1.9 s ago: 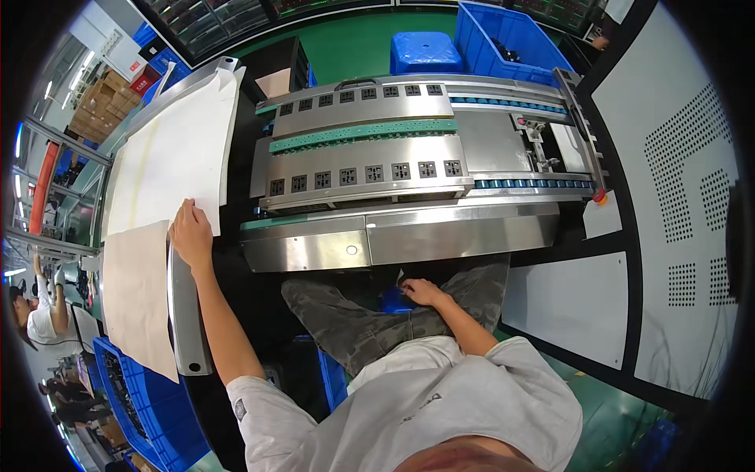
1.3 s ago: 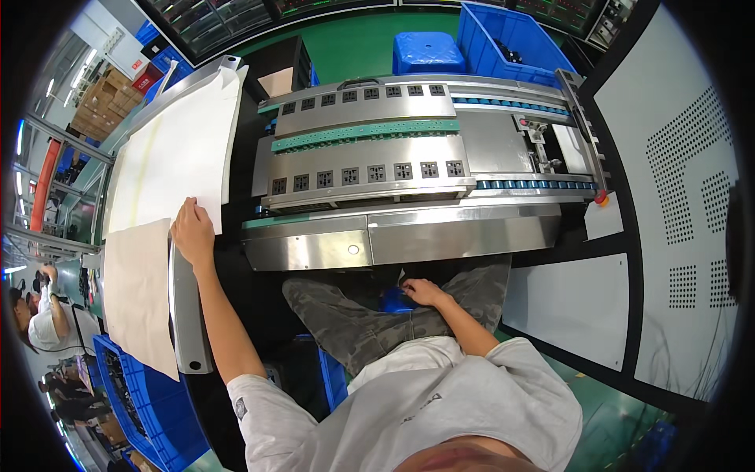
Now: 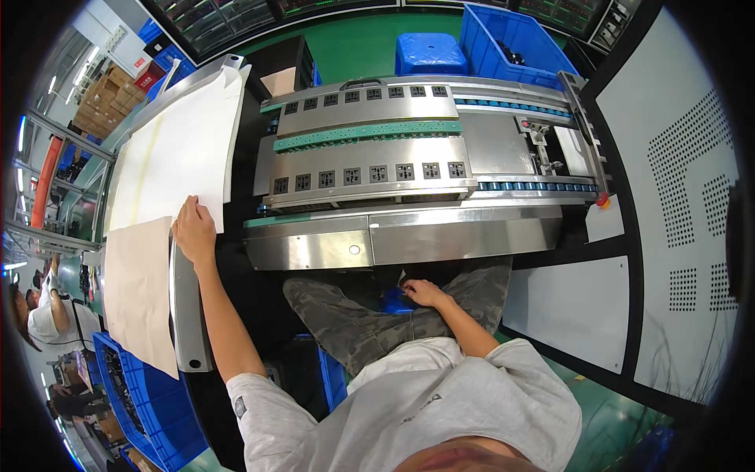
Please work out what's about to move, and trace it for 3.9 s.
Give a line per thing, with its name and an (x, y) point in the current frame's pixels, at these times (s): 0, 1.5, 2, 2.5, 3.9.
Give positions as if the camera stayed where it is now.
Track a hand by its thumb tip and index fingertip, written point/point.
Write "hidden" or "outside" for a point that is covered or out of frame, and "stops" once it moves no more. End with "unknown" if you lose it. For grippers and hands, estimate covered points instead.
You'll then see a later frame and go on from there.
metal socket tray with green strip: (367, 136) (367, 136) (367, 136) (367, 136) (454, 110)
left hand: (195, 205)/(193, 198) (242, 116)/(244, 107) (214, 121)/(207, 116) (203, 127)/(199, 122) (161, 169)/(159, 164)
right hand: (406, 291)/(404, 285) (432, 281)/(431, 275) (429, 277)/(429, 271) (412, 257)/(408, 246) (469, 175)/(467, 165)

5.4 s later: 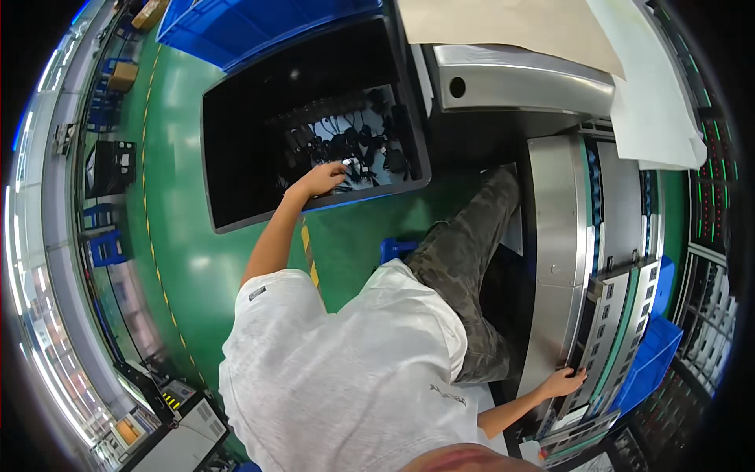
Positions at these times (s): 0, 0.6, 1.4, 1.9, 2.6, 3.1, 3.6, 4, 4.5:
metal socket tray with green strip: (616, 336) (592, 381) stops
bunch of black power adapters: (321, 142) (321, 142) (331, 140) (348, 138) (331, 134) (350, 144) (272, 335) outside (555, 460)
left hand: (339, 181)/(341, 176) (307, 149)/(306, 146) (358, 143)/(329, 142) (373, 147)/(335, 142) (325, 135)/(322, 138) (300, 121)/(299, 121) (239, 168)/(230, 162) (314, 334)/(336, 344) (549, 400)/(543, 400)
right hand: (575, 371)/(585, 368) (595, 217)/(614, 193) (582, 269)/(619, 221) (583, 267)/(616, 221) (575, 258)/(594, 209) (570, 223)/(589, 186) (576, 230)/(598, 203) (583, 423)/(593, 424) (547, 405)/(566, 369)

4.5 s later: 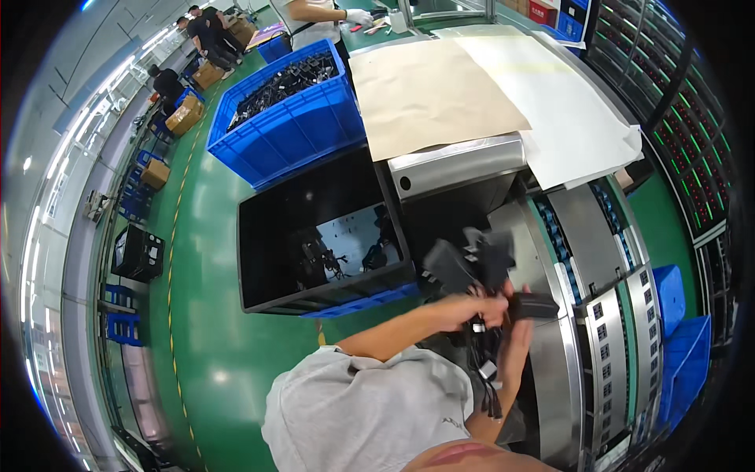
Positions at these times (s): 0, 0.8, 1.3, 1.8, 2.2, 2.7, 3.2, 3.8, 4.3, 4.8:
bunch of black power adapters: (474, 283) (476, 279) (493, 280) (499, 293) (477, 293) (462, 286) (456, 289) (450, 283) stops
black power adapter with cable: (533, 307) (620, 428) (678, 380) (663, 294) (647, 281) (638, 274) stops
left hand: (499, 299)/(496, 306) (482, 284)/(485, 289) (496, 294)/(492, 303) (498, 311)/(492, 320) (477, 302)/(472, 310) (458, 285)/(460, 292) (461, 278)/(463, 284) (453, 272)/(457, 277) (447, 271)/(451, 277) (447, 270)/(451, 276)
right hand: (510, 314)/(518, 286) (608, 457)/(643, 414) (683, 388)/(687, 389) (669, 286)/(673, 293) (647, 275)/(656, 278) (642, 268)/(651, 270) (618, 315)/(621, 318) (637, 302)/(636, 304) (627, 286)/(632, 289) (624, 288)/(629, 286)

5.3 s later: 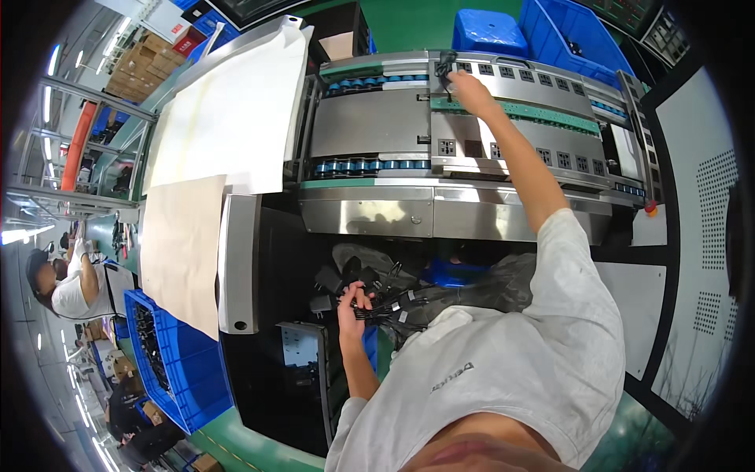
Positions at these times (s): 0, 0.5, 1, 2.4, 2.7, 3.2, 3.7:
bunch of black power adapters: (360, 293) (376, 288) (393, 282) (357, 311) (358, 308) stops
black power adapter with cable: hidden hidden (474, 271) (477, 60) (471, 60) stops
left hand: (350, 286)/(359, 284) (393, 289)/(407, 290) (413, 279)/(430, 279) (332, 304)/(344, 305) (333, 303)/(344, 304) (334, 301)/(346, 303) (338, 298)/(349, 303)
right hand: (455, 90)/(451, 79) (467, 176)/(464, 163) (469, 264)/(463, 236) (470, 58)/(474, 48) stops

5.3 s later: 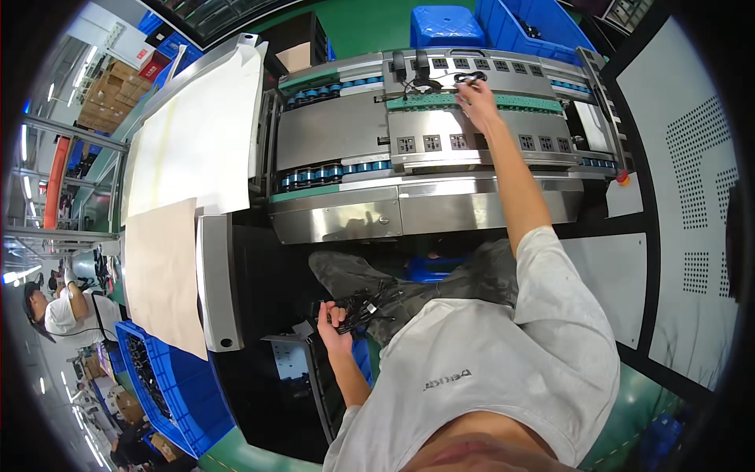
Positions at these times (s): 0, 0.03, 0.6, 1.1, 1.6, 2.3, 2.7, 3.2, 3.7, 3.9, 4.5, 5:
bunch of black power adapters: (348, 313) (348, 311) (346, 313) (348, 317) hidden hidden (341, 317) (343, 313) (345, 309) (344, 305) (341, 314) (383, 300)
left hand: (320, 304)/(331, 306) (320, 304)/(331, 306) (319, 305)/(330, 308) (322, 306)/(333, 309) (322, 305)/(333, 308) (341, 254)/(353, 276) (326, 303)/(334, 305) (318, 311)/(329, 313) (320, 304)/(331, 306) (322, 303)/(334, 305) (324, 306)/(339, 309) (407, 308)/(414, 304)
right hand: (462, 82)/(463, 86) (457, 84)/(458, 86) (425, 91)/(427, 87) (429, 106)/(436, 91) (423, 387)/(424, 400) (436, 367)/(437, 385) (416, 350)/(420, 367) (430, 332)/(436, 346) (471, 317)/(476, 327) (479, 311)/(485, 321) (480, 312)/(486, 318) (418, 302)/(402, 284)

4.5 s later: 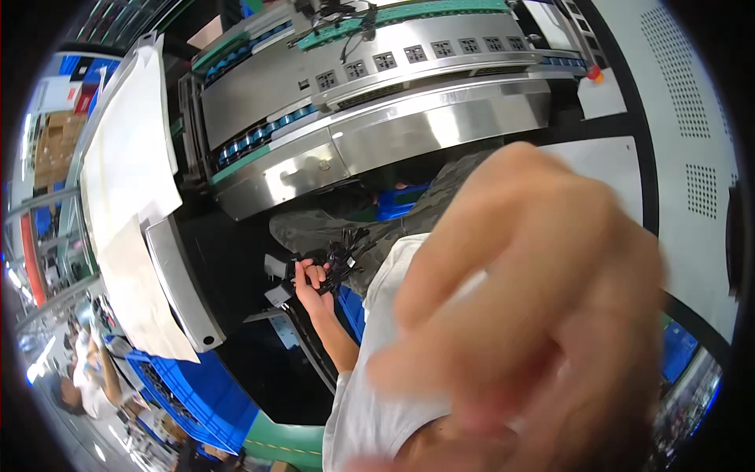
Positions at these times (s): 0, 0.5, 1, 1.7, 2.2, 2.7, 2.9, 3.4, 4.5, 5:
bunch of black power adapters: (313, 269) (347, 247) (336, 249) (316, 241) (318, 238) (319, 240) (319, 240) (317, 238) stops
black power adapter with cable: hidden hidden (381, 230) (462, 33) (355, 44) (345, 58) (343, 62) (342, 56) (338, 57) (355, 49)
left hand: (294, 265)/(308, 264) (375, 252)/(383, 245) (354, 245)/(368, 226) (291, 243)/(299, 223) (319, 234)/(318, 224) (314, 236)/(320, 227) (314, 236)/(321, 228) stops
right hand: (411, 286)/(415, 300) (386, 242)/(363, 227) (387, 239)/(374, 224) (466, 22)/outside (344, 46)/(352, 25) (334, 51)/(344, 36) (332, 51)/(342, 40) (396, 34)/(395, 19) outside (351, 9)/(352, 4)

